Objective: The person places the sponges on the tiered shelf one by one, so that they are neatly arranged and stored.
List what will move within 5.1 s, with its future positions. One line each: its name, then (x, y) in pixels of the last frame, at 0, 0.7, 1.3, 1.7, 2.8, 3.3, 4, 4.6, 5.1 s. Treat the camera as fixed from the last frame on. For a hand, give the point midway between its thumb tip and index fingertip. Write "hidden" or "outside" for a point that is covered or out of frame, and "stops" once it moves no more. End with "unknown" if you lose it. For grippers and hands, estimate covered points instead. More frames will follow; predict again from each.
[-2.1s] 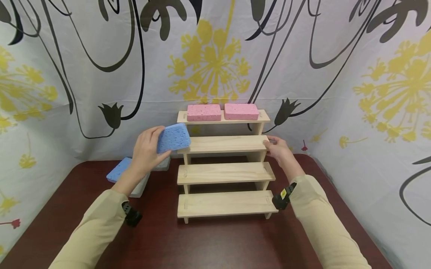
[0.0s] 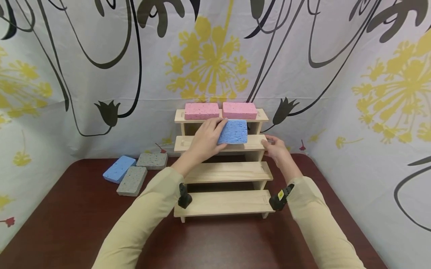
blue sponge: (231, 132) (246, 136) (244, 139) stops
left hand: (231, 131) (250, 139) (249, 140) (249, 140) (206, 135) (182, 134) (152, 146) (122, 160) (119, 170)

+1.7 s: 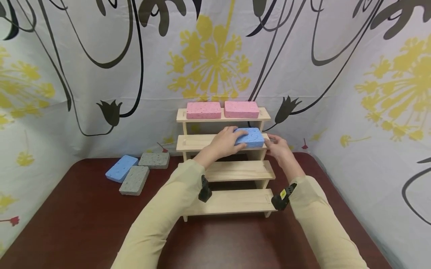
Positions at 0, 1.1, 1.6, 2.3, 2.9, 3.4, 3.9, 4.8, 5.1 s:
blue sponge: (122, 168) (122, 168) (122, 168) (122, 168) (122, 168) (121, 167) (122, 167) (118, 160) (122, 157)
left hand: (251, 139) (208, 134) (183, 134) (154, 145) (124, 160) (121, 170) (120, 173) (117, 166) (121, 164)

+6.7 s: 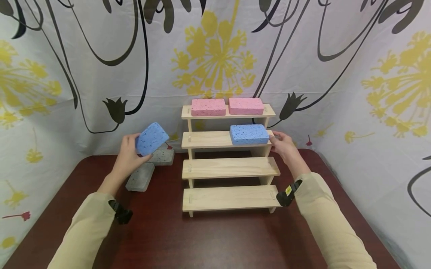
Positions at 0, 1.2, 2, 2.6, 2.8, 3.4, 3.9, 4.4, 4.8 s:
blue sponge: (151, 140) (181, 130) (208, 130) (211, 134) stops
left hand: (148, 145) (176, 133) (204, 132) (208, 135) (209, 136) (209, 136) (194, 137) (169, 154) (155, 165)

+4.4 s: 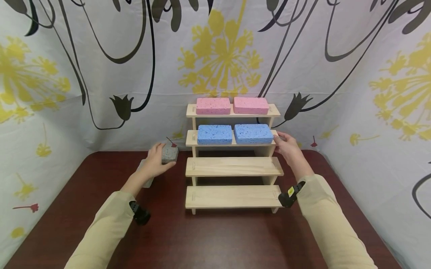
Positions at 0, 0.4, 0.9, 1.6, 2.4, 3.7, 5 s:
gray sponge: (146, 175) (146, 175) (146, 172) (146, 173) (155, 160) (163, 149) (176, 147)
left hand: (173, 152) (160, 162) (148, 176) (148, 177) (155, 165) (163, 155) (174, 153)

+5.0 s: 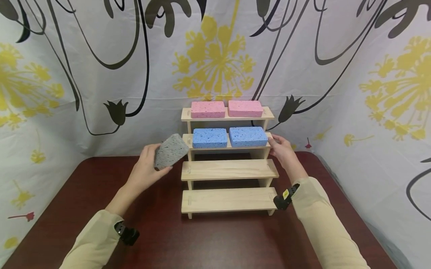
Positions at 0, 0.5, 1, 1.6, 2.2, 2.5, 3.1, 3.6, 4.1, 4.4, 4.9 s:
gray sponge: (170, 152) (178, 155) (184, 157) (195, 158) (208, 160) (215, 160) (231, 162) (243, 167) (252, 165) stops
left hand: (169, 156) (175, 158) (181, 159) (192, 160) (206, 162) (212, 162) (229, 163) (243, 168) (252, 166) stops

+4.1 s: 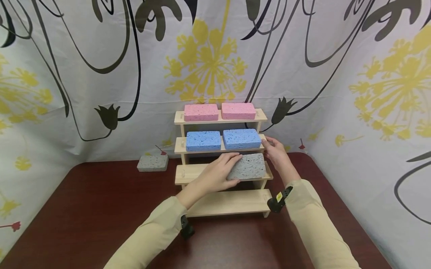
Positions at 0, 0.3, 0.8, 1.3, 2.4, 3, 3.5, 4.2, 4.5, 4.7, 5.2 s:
left hand: (245, 168) (246, 166) (248, 167) (247, 167) (227, 172) (199, 165) (173, 157) (164, 159) (161, 162) (158, 164) (157, 166)

